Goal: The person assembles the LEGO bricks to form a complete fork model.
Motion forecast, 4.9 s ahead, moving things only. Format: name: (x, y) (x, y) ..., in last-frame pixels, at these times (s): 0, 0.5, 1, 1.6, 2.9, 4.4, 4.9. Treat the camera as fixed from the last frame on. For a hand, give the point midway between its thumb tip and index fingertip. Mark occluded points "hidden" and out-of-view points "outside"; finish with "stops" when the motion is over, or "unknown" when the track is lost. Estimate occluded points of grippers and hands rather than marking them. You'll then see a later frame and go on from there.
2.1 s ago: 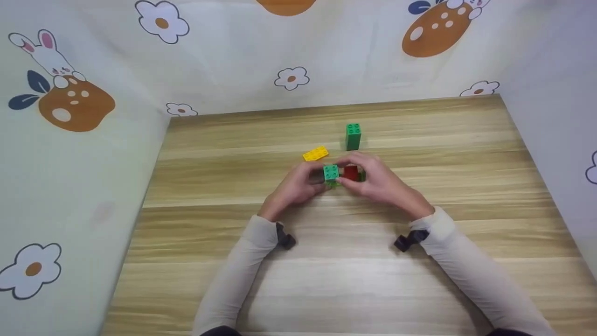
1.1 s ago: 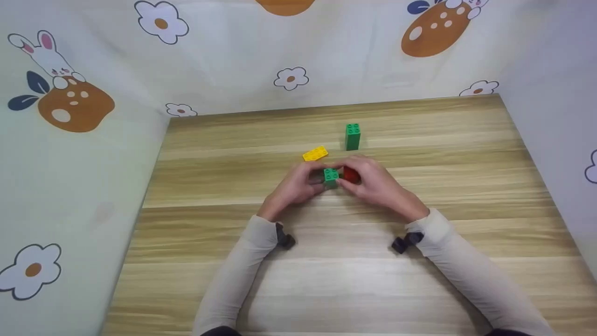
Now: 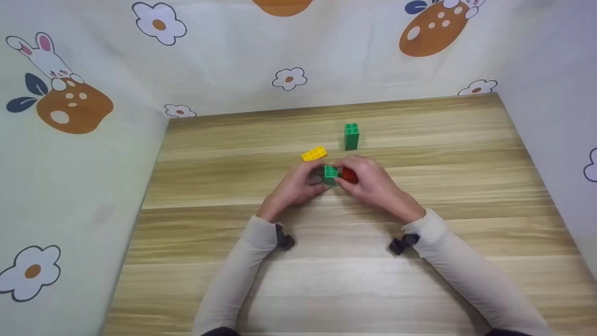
right hand: (329, 177) (324, 175) (325, 175) (325, 176) (326, 179) (349, 176) (359, 180)

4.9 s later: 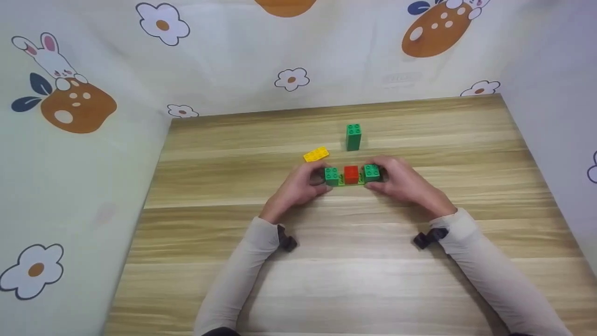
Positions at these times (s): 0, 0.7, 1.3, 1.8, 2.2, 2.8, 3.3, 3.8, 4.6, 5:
green square brick: (331, 175) (332, 176) (332, 176) (332, 176) (332, 175) (333, 170) (335, 162) (331, 163) (325, 171) (325, 172)
lime plate with red and green bricks: (351, 175) (351, 176) (351, 175) (351, 175) (351, 175) (352, 172) (356, 164) (352, 166) (346, 173) (345, 174)
flat yellow brick: (316, 154) (316, 154) (316, 154) (316, 155) (317, 155) (324, 162) (344, 179) (345, 184) stops
left hand: (328, 184) (327, 181) (308, 161) (307, 161) (307, 161) (317, 169) (333, 182) (326, 174) (321, 183) (322, 182)
right hand: (361, 181) (364, 179) (364, 180) (364, 180) (364, 179) (365, 178) (372, 170) (367, 172) (360, 180) (359, 180)

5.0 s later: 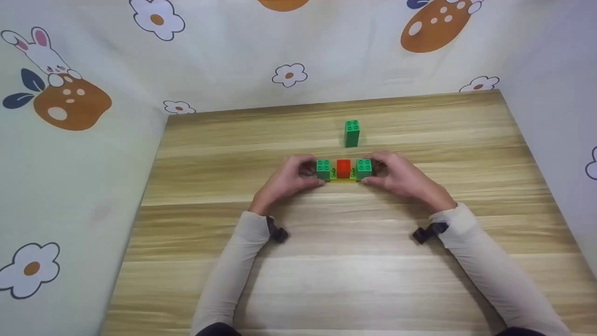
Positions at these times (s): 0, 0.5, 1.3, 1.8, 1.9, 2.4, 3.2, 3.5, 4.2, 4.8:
green square brick: (323, 169) (323, 169) (323, 169) (324, 170) (324, 170) (323, 170) (323, 171) (323, 171) (323, 171) (328, 158)
lime plate with red and green bricks: (343, 171) (343, 170) (342, 171) (344, 171) (344, 171) (344, 171) (344, 171) (344, 171) (343, 171) (350, 160)
tall green brick column: (352, 133) (352, 133) (352, 133) (352, 133) (352, 133) (352, 133) (352, 133) (352, 133) (349, 134) (336, 141)
left hand: (320, 179) (320, 179) (320, 181) (320, 183) (319, 183) (320, 181) (329, 138) (341, 131) (343, 130) (329, 138)
right hand: (358, 177) (356, 177) (356, 179) (357, 180) (356, 180) (356, 179) (355, 179) (356, 179) (356, 179) (365, 168)

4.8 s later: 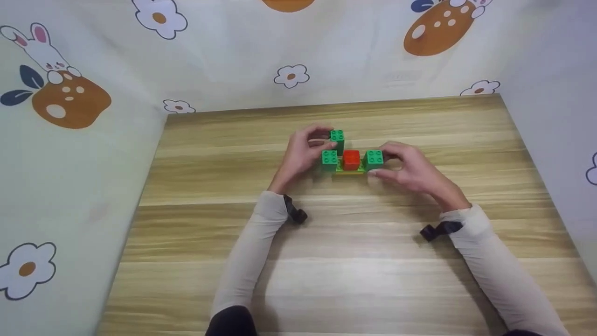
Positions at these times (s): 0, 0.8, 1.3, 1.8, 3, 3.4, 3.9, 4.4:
green square brick: (329, 160) (335, 140) (332, 142) (329, 143) (328, 145) stops
lime plate with red and green bricks: (352, 162) (359, 144) (356, 146) (352, 147) stops
flat yellow brick: (350, 174) (355, 155) (353, 157) (350, 159) stops
tall green brick column: (338, 143) (348, 167) stops
left hand: (331, 140) (341, 161) (327, 153) (320, 153) stops
right hand: (367, 170) (375, 152) (372, 154) stops

